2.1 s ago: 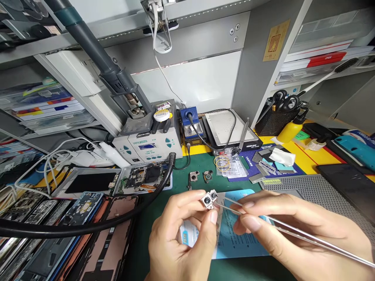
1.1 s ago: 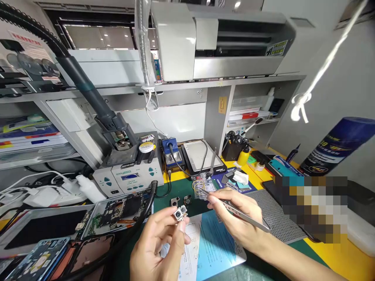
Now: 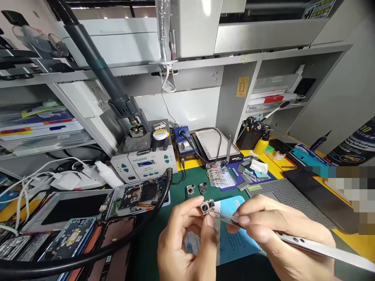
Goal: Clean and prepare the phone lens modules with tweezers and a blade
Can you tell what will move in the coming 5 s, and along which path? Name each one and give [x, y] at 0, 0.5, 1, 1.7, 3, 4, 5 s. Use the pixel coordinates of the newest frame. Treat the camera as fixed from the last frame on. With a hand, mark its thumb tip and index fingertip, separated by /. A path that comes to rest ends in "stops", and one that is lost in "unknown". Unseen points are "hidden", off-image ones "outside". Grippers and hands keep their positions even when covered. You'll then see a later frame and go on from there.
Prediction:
dual-lens phone camera module: [207, 206] [210, 210] [214, 213] [214, 215] [214, 219] [216, 219] [222, 211]
long metal tweezers: [284, 237] [286, 242] [287, 242] [285, 227] [277, 258] [273, 267] [276, 257]
left hand: [210, 214]/[204, 203] [210, 217]/[204, 206] [211, 221]/[207, 208] [215, 218]/[206, 201] [214, 225]/[214, 203] [216, 221]/[207, 199] [220, 214]/[218, 214]
right hand: [246, 230]/[241, 235] [261, 242]/[247, 231] [257, 240]/[244, 233] [251, 216]/[240, 227] [254, 260]/[239, 246] [241, 260]/[240, 251] [259, 253]/[241, 241]

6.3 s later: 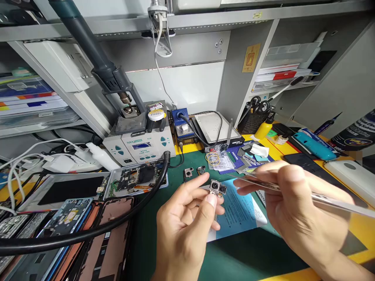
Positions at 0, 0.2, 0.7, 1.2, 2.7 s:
dual-lens phone camera module: [218, 188] [223, 192] [220, 191] [220, 195] [205, 187]
long metal tweezers: [299, 194] [296, 192] [298, 192] [293, 193] [278, 219]
left hand: [216, 191]/[210, 175] [224, 197]/[214, 177] [228, 199]/[215, 178] [221, 202]/[219, 188] [202, 198]/[199, 183]
right hand: [276, 171]/[255, 181] [265, 167]/[249, 181] [273, 170]/[255, 184] [275, 170]/[255, 186] [243, 213]/[239, 212]

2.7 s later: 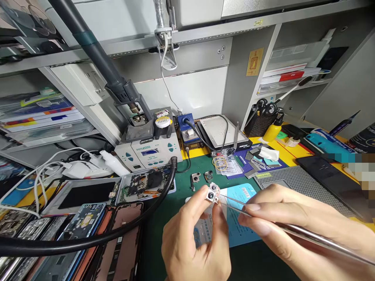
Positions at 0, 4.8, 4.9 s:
long metal tweezers: [290, 229] hidden [267, 255]
left hand: [210, 205]/[206, 190] [218, 209]/[210, 193] [219, 209]/[211, 196]

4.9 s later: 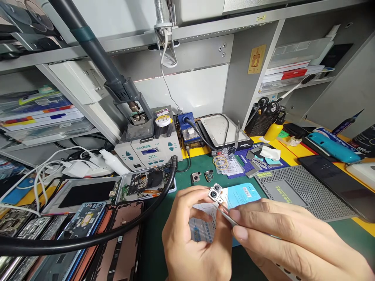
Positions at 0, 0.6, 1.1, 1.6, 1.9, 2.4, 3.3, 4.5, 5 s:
dual-lens phone camera module: [216, 193] [212, 202] [215, 202] [217, 199] [218, 200] [217, 201] [217, 201] [215, 200] [215, 199]
long metal tweezers: [270, 257] [294, 211] [287, 203] [290, 196] [290, 200] [294, 204] [292, 206] stops
left hand: [220, 209]/[212, 196] [216, 214]/[208, 206] [222, 208]/[216, 203] [221, 205]/[214, 191] [220, 207]/[215, 192] [220, 209]/[218, 192] [221, 206]/[220, 193] [213, 209]/[209, 189] [214, 209]/[210, 189]
right hand: [247, 253]/[237, 241] [242, 206]/[247, 204] [248, 205]/[251, 200] [253, 198]/[256, 191] [253, 199]/[255, 195] [251, 201]/[255, 200] [247, 203]/[252, 202] stops

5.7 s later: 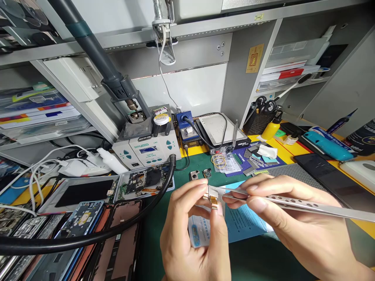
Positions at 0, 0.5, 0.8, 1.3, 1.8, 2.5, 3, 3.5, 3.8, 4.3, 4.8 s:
dual-lens phone camera module: [213, 195] [212, 195] [212, 194] [215, 195] [212, 193] [208, 190] [210, 187] [210, 188] stops
long metal tweezers: [290, 204] [292, 204] [292, 203] [292, 204] [289, 200] [285, 198] [285, 200] [281, 211] [281, 224] [285, 226] [282, 234]
left hand: [214, 204]/[207, 188] [213, 203]/[208, 188] [213, 202]/[207, 191] [214, 203]/[211, 194] [213, 200]/[209, 189] [202, 187]/[207, 186] [205, 184]/[211, 184] [206, 184]/[213, 185] [205, 186]/[213, 183] stops
right hand: [243, 201]/[247, 200] [244, 200]/[247, 201] [243, 198]/[246, 201] [241, 199]/[245, 200] [240, 193]/[240, 197] [238, 193]/[238, 195] [239, 195]/[240, 197] [242, 205]/[240, 204] [247, 216]/[236, 210] [250, 211]/[244, 213] [250, 217]/[243, 215]

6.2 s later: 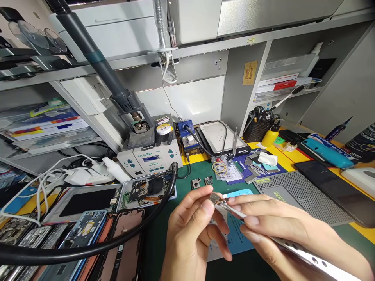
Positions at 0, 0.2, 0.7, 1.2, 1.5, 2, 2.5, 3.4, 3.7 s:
long metal tweezers: [284, 244] [284, 241] [287, 241] [288, 239] [294, 225] [294, 220] [299, 222] [301, 223] [302, 226]
left hand: [214, 200]/[215, 190] [214, 200]/[217, 191] [212, 201]/[220, 197] [214, 201]/[221, 197] [215, 200]/[224, 200] [214, 201]/[224, 202] [215, 202]/[222, 201] [217, 207]/[222, 203] [218, 211]/[223, 206]
right hand: [255, 227]/[244, 228] [252, 224]/[243, 226] [250, 221]/[240, 221] [249, 218]/[243, 219] [247, 216]/[249, 215] [246, 205]/[249, 211] [245, 208]/[250, 210] [247, 210]/[252, 213] [252, 215]/[255, 218]

